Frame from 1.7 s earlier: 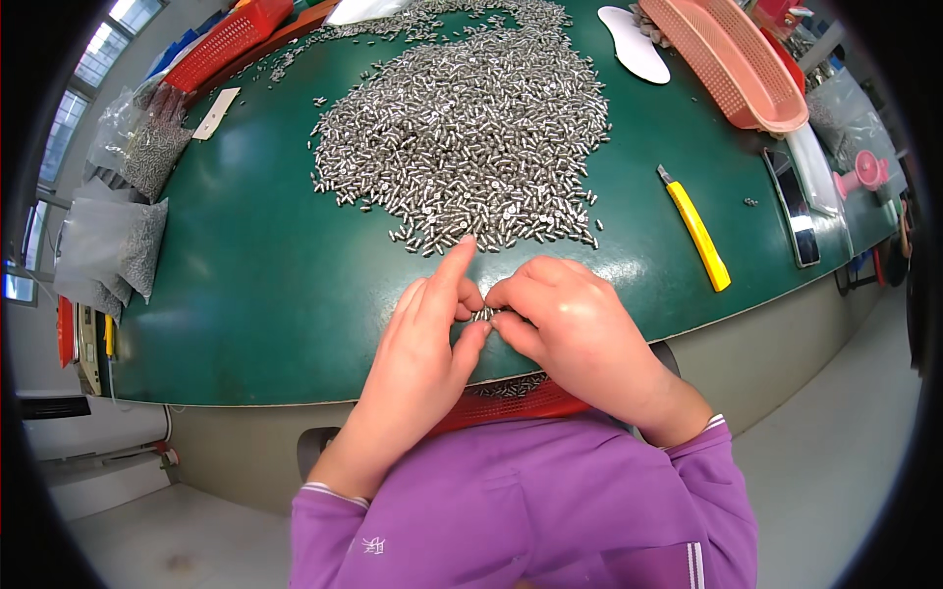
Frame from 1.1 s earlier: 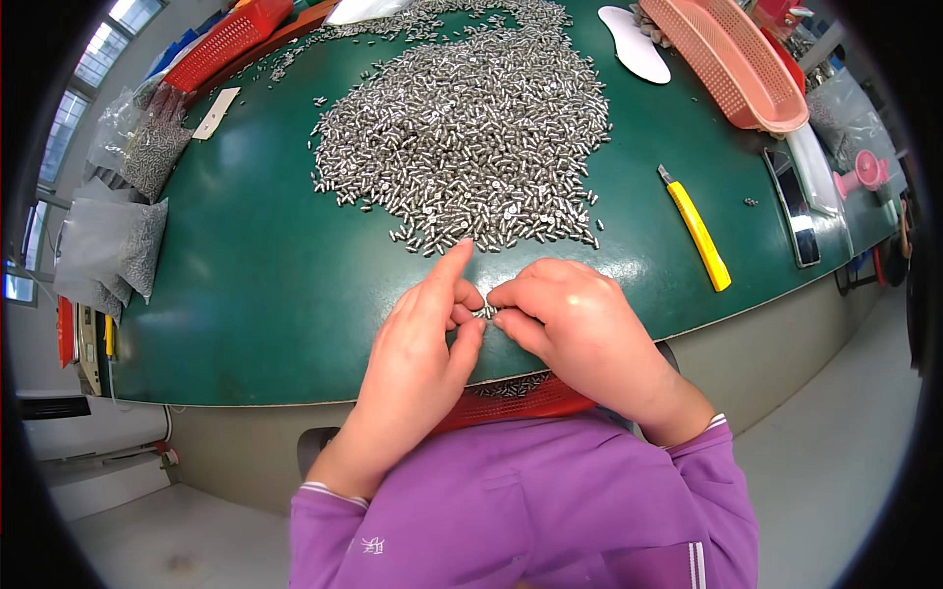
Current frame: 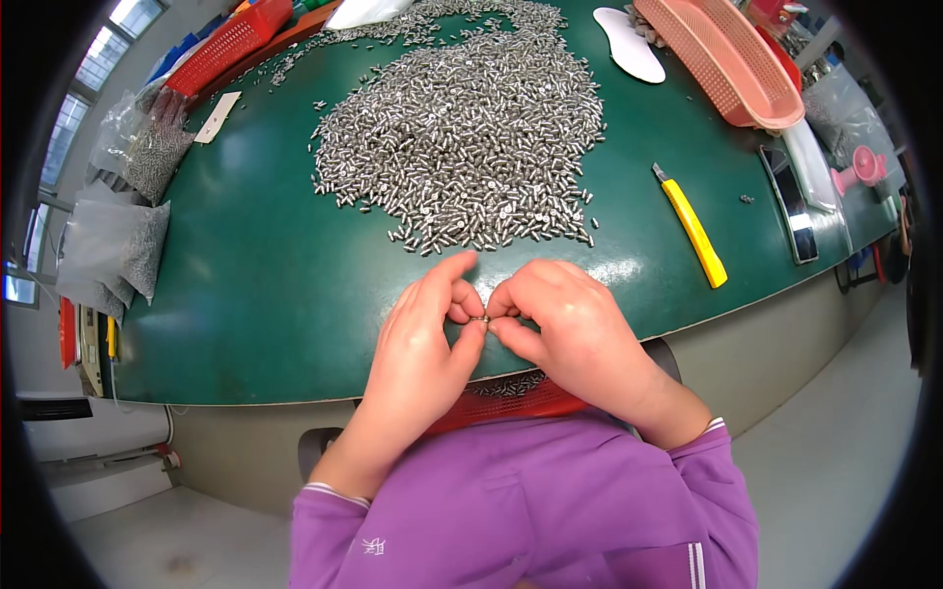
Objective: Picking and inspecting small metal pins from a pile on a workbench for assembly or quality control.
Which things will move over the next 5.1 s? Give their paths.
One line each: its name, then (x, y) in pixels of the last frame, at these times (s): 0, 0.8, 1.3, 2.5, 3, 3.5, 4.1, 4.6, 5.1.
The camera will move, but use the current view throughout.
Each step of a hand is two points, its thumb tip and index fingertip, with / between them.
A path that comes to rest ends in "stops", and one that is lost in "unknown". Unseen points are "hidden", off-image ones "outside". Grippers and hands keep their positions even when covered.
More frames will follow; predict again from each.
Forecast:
small bunch of metal pins: hidden hidden hidden hidden hidden (491, 264) (494, 294) (492, 290) (495, 300)
left hand: (472, 324)/(472, 256) (470, 325)/(468, 263) (477, 331)/(478, 260) (426, 317)/(421, 245) (448, 308)/(443, 235) (469, 282)/(483, 209) (475, 303)/(480, 228) (475, 299)/(471, 222) (480, 308)/(476, 234)
right hand: (503, 324)/(508, 310) (504, 326)/(506, 309) (504, 328)/(503, 308) (497, 332)/(487, 299) (516, 393)/(506, 377) (508, 270)/(503, 253) (516, 296)/(516, 289) (511, 295)/(513, 283) (510, 303)/(518, 290)

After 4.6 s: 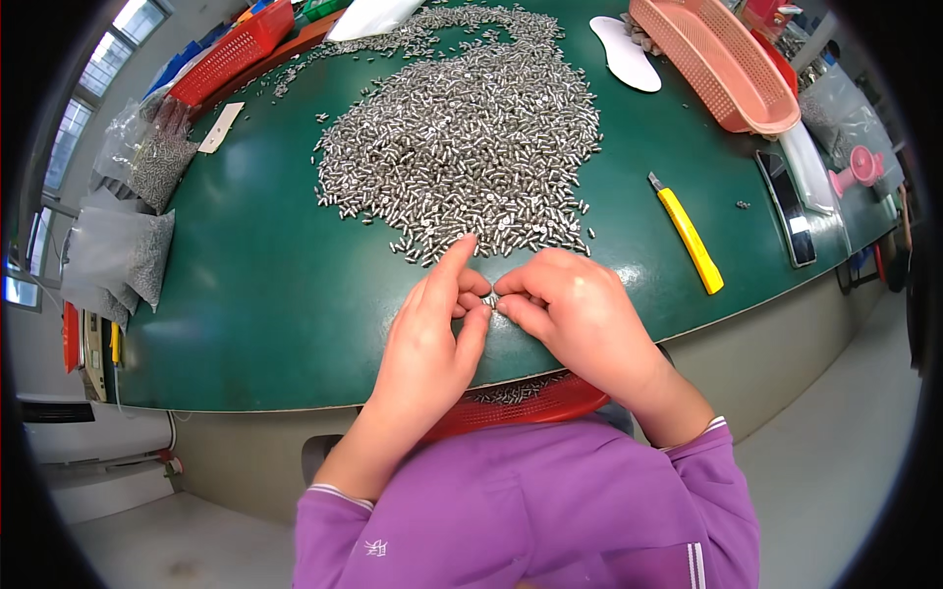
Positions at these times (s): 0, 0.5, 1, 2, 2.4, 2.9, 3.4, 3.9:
left hand: (474, 309)/(470, 234) (480, 317)/(475, 245) (452, 321)/(435, 233) (422, 284)/(394, 209) (455, 275)/(444, 222) (447, 198)/(445, 139) (494, 332)/(468, 201) (500, 297)/(482, 203)
right hand: (509, 305)/(512, 293) (509, 313)/(517, 300) (501, 323)/(500, 297) (576, 261)/(585, 205) (518, 260)/(517, 206) (493, 180)/(472, 138) (495, 290)/(482, 206) (525, 279)/(511, 231)

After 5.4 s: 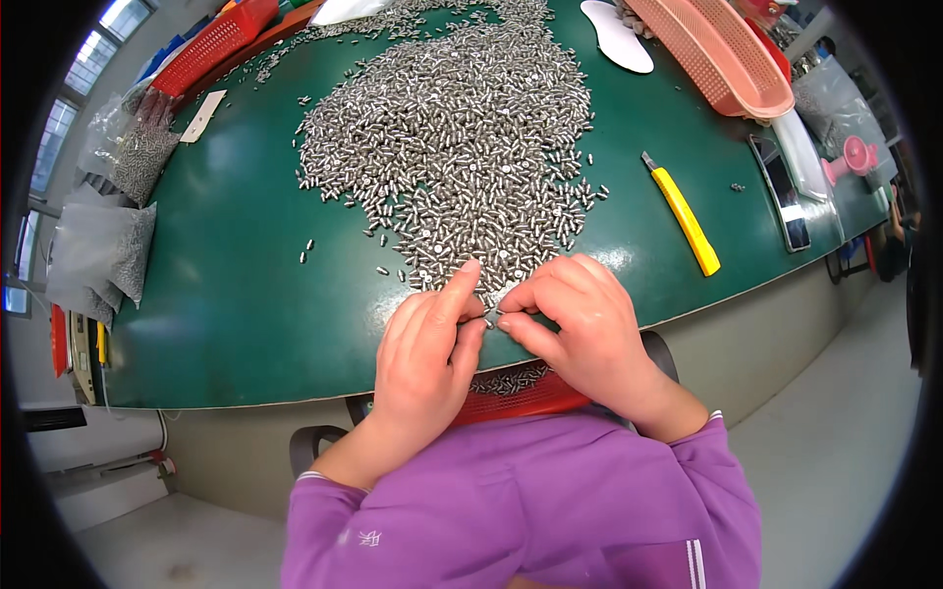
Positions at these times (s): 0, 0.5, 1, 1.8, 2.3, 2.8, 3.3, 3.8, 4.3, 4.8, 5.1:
right hand: (508, 323)/(521, 311) (508, 329)/(517, 314) (505, 324)/(515, 314) (514, 327)/(511, 312) (508, 326)/(504, 307) (504, 325)/(506, 311) (504, 329)/(511, 319) (504, 326)/(506, 311) (497, 331)/(503, 312) (504, 333)/(509, 320) (520, 363)/(518, 345)

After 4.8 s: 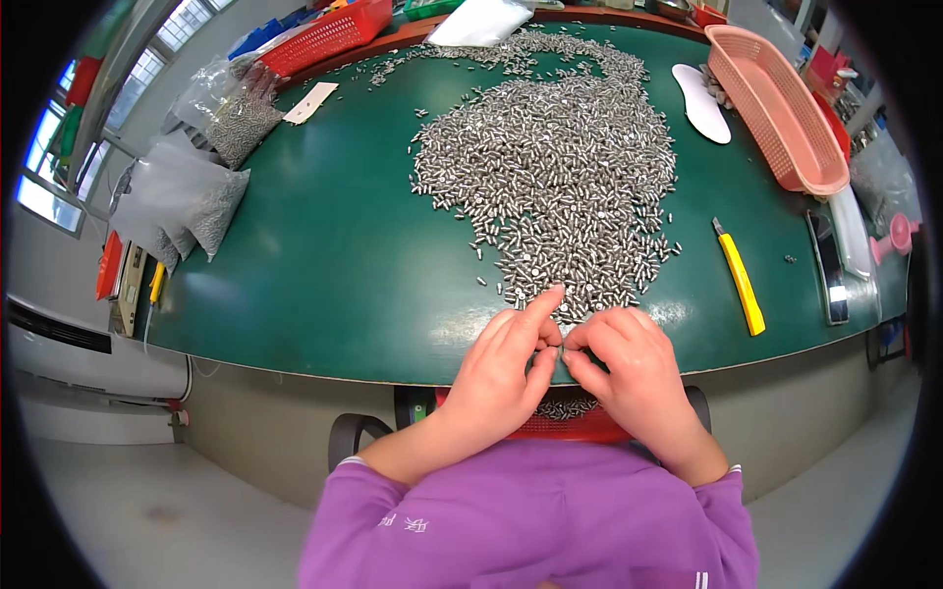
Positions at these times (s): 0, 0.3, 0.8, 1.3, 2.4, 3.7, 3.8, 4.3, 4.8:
small bunch of metal pins: hidden hidden (558, 334) (556, 343) (555, 347) (554, 349) (555, 349) (558, 357) (563, 358)
right hand: (571, 356)/(579, 344) (581, 384)/(584, 367) (577, 339)/(582, 327) (571, 349)/(583, 338) (574, 361)/(581, 352) (570, 360)/(582, 349) (570, 357)/(581, 348) (569, 364)/(581, 355) (570, 367)/(578, 354)

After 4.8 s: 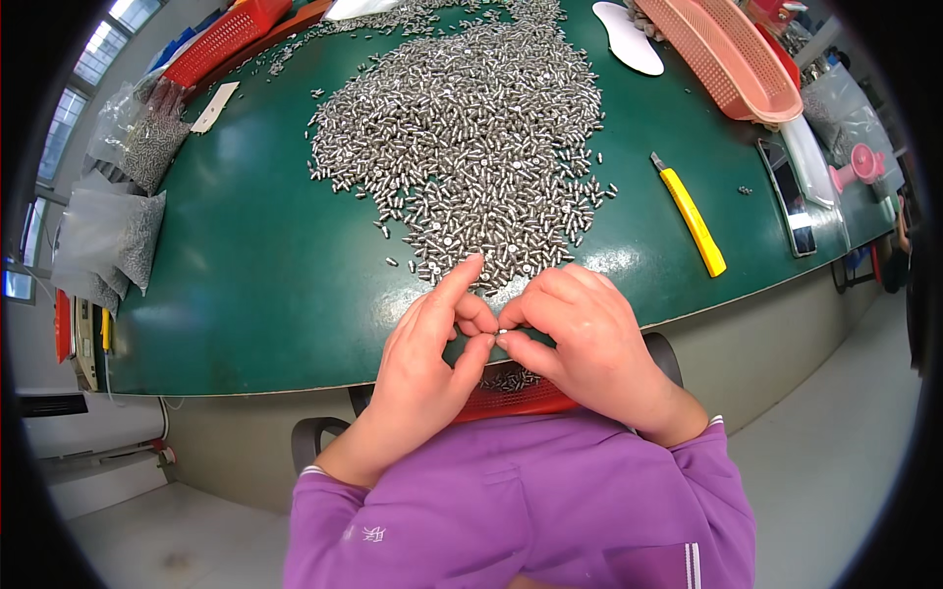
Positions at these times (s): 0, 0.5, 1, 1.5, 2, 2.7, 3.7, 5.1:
small bunch of metal pins: hidden hidden hidden hidden (482, 304) (477, 323) (475, 324) hidden
left hand: (479, 340)/(479, 257) (480, 341)/(484, 260) (470, 342)/(467, 246) (427, 332)/(395, 242) (465, 315)/(460, 236) (465, 336)/(469, 258) (457, 332)/(458, 250) (455, 319)/(446, 241)
right hand: (510, 341)/(515, 326) (514, 341)/(518, 326) (506, 344)/(511, 322) (498, 353)/(495, 332) (506, 312)/(506, 296) (500, 334)/(501, 322) (498, 333)/(504, 321) (510, 386)/(504, 369)

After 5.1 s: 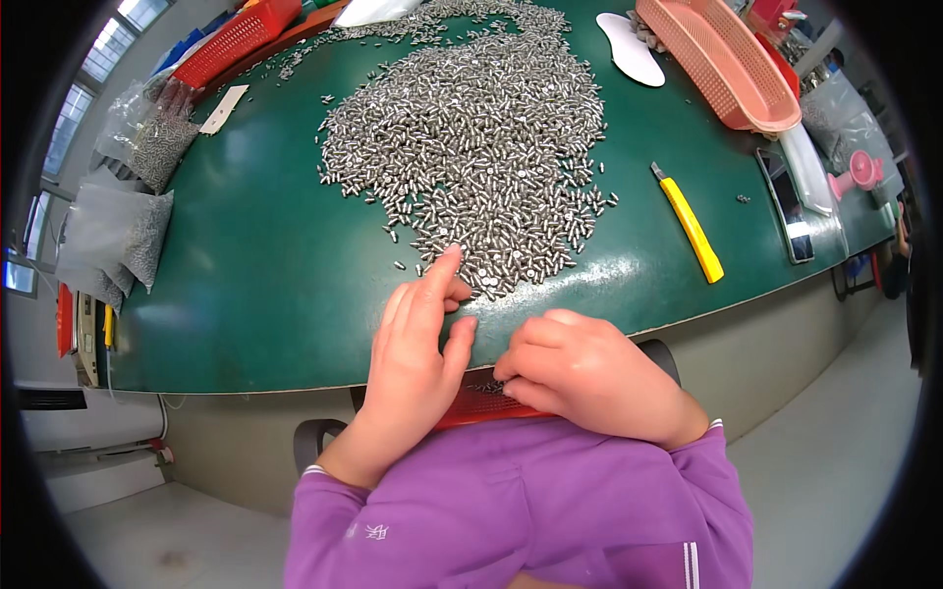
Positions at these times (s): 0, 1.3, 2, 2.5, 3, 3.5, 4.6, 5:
left hand: (463, 321)/(457, 244) (481, 325)/(487, 250) (481, 328)/(489, 258) (478, 327)/(492, 267) (478, 328)/(487, 270) (477, 329)/(477, 259) (436, 323)/(425, 245) (466, 317)/(458, 242)
right hand: (515, 388)/(509, 370) (514, 322)/(522, 310) (514, 322)/(520, 314) (510, 327)/(515, 317) (510, 328)/(517, 316) (506, 330)/(514, 313) (492, 340)/(491, 310) (521, 383)/(513, 367)

